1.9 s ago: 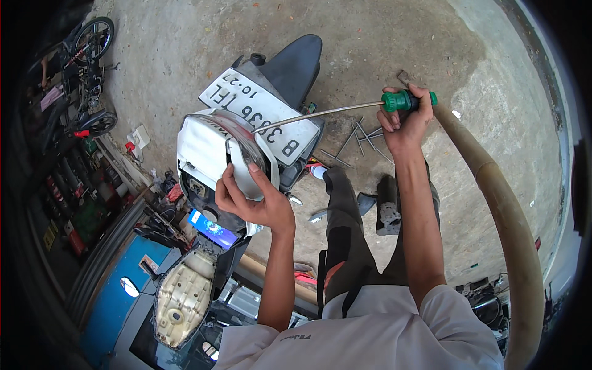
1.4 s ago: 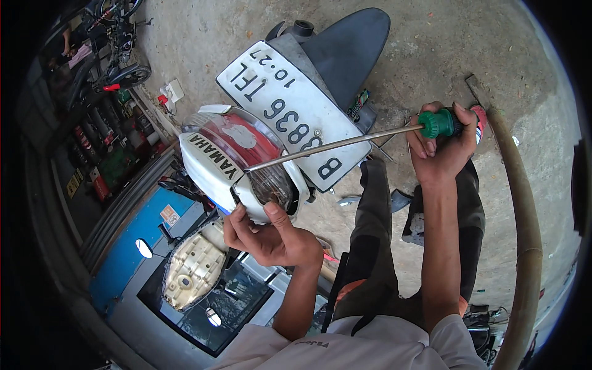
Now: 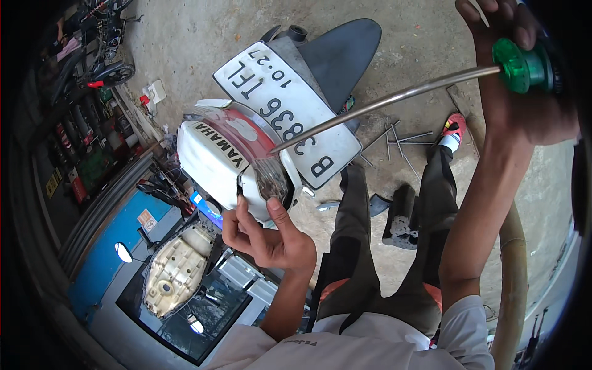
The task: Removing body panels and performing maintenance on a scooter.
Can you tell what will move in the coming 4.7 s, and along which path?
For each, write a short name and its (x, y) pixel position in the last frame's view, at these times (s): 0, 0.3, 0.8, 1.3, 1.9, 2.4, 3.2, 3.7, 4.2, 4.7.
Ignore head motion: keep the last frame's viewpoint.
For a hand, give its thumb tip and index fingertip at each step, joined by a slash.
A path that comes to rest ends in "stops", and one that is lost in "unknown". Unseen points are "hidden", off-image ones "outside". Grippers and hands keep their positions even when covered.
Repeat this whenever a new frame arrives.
green-handled screwdriver: (467, 75) (453, 110) (406, 139) (401, 157) stops
white and teal Mio side panel: (252, 199) (239, 212) (213, 231) (242, 220) (235, 228) (257, 212) (276, 214) (279, 209) (275, 210) (272, 210)
left hand: (270, 207)/(244, 199) (267, 224)/(228, 219) (254, 229)/(212, 233) (241, 227)/(243, 220) (245, 233)/(251, 237) (277, 212)/(272, 216) (265, 196)/(273, 183) (264, 197)/(276, 186) (263, 194)/(275, 184) (255, 198)/(239, 191)

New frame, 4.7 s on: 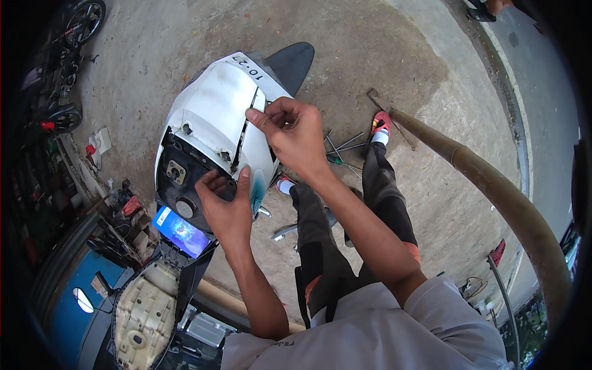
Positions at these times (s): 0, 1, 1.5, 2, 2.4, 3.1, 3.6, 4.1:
white and teal Mio side panel: (256, 171) (214, 165) (199, 173) (203, 184) (213, 218) (220, 237) (234, 215) (233, 186)
left hand: (238, 164)/(218, 171) (215, 70)/(215, 82) (224, 78)/(225, 90) (221, 79)/(223, 89) (225, 88)/(230, 94) (232, 85)/(234, 96) (232, 83)/(234, 88) (228, 72)/(229, 89)
right hand: (249, 116)/(261, 122) (240, 130)/(248, 131) (241, 145)/(248, 136) (242, 154)/(250, 142) (242, 161)/(253, 150) (247, 165)/(263, 155) (240, 147)/(253, 109) (245, 135)/(258, 107)

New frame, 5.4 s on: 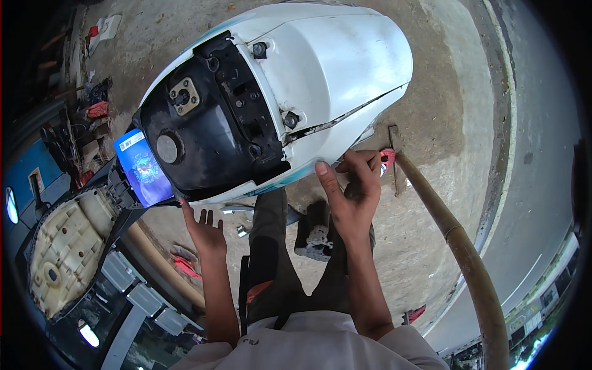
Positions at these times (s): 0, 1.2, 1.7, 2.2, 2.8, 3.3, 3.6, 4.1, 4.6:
white and teal Mio side panel: (291, 173) (281, 182) (257, 165) (240, 158) (241, 152) (235, 157) (243, 153) (236, 153) (235, 156)
left hand: (183, 199)/(193, 202) (181, 207)/(203, 188) (199, 181)/(208, 173) (183, 167)/(194, 164) (184, 168)/(192, 168) (186, 168)/(194, 167) (185, 167)/(203, 164) (183, 169)/(199, 163) (183, 172)/(196, 166)
right hand: (318, 168)/(335, 160) (346, 166)/(387, 152) (268, 194)/(280, 187) (231, 221)/(228, 218) (220, 202)/(200, 192) (193, 197)/(189, 188) (195, 185)/(196, 177) (190, 180)/(193, 175) (189, 185)/(193, 183)

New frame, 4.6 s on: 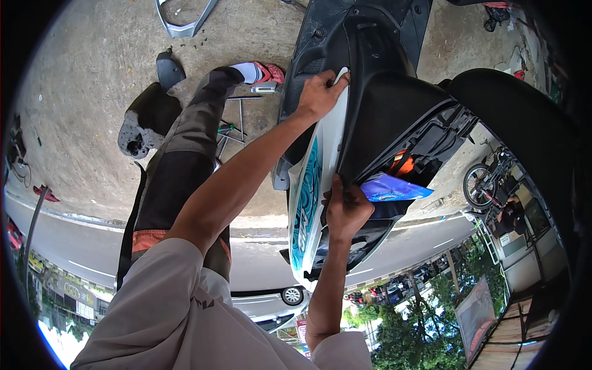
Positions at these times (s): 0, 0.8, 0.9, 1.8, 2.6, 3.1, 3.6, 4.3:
white and teal Mio side panel: (312, 176) (311, 167) (311, 171) (326, 192) (328, 186) (328, 185) (314, 173) (314, 166)
left hand: (347, 78)/(334, 88) (350, 79)/(334, 82) (350, 81)/(335, 82) (324, 152)/(315, 169) (320, 151)/(320, 168) (318, 150)/(317, 168) (352, 72)/(339, 73) (347, 68)/(339, 70)
right hand: (337, 177)/(334, 192) (349, 148)/(341, 162) (354, 147)/(340, 161) (362, 155)/(350, 159) (365, 155)/(353, 159) (362, 154)/(350, 159) (355, 148)/(337, 157) (352, 146)/(334, 161)

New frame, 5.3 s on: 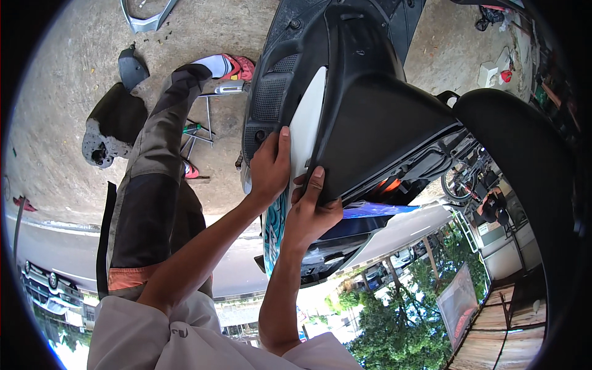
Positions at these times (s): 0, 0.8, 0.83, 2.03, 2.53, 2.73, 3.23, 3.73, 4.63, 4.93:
white and teal Mio side panel: (287, 180) (258, 175) (250, 171) (180, 211) (171, 207) (181, 237) (193, 329) (189, 342) outside outside
left hand: (284, 130)/(286, 145) (249, 114)/(261, 136) (250, 115)/(261, 136) (32, 179)/(88, 94) unknown
right hand: (321, 168)/(306, 179) (334, 170)/(316, 183) (334, 169)/(315, 182) (239, 252)/(224, 235) (268, 277)/(250, 241) (272, 297)/(256, 259) (239, 352)/(253, 331) (246, 363)/(253, 344) (341, 367)/(365, 350) outside/(374, 360)

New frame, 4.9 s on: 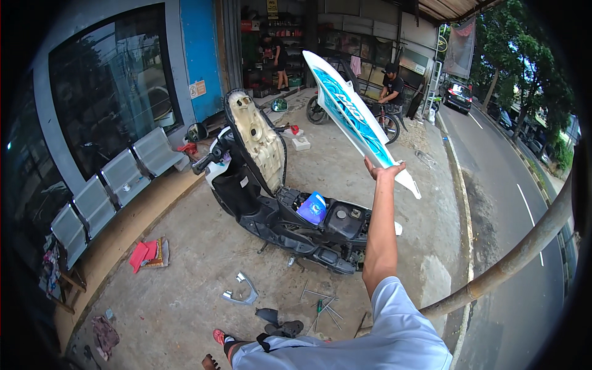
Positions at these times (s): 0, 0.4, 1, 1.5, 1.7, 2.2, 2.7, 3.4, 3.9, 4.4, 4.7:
white and teal Mio side panel: (352, 116) (329, 116) (305, 152) (321, 160) (307, 172) (284, 275) (263, 315) (204, 324) (207, 313) (218, 309) (218, 309)
left hand: (215, 356)/(218, 357) (212, 355)/(216, 355) (216, 354)/(219, 354) (213, 359)/(216, 359) (216, 361)/(219, 361) (227, 362)/(225, 360) outside outside/(215, 368) outside/(209, 365) (226, 366)/(221, 358) (240, 362)/(232, 352)
right hand: (406, 164)/(383, 159) (391, 153)/(373, 154) (369, 164)/(358, 171) (384, 178)/(370, 181) (375, 186)/(358, 188) (333, 260)/(328, 270) (297, 303)/(307, 321) (237, 330)/(236, 340) (240, 323)/(233, 332) (256, 340)/(250, 345) (322, 353)/(316, 358)

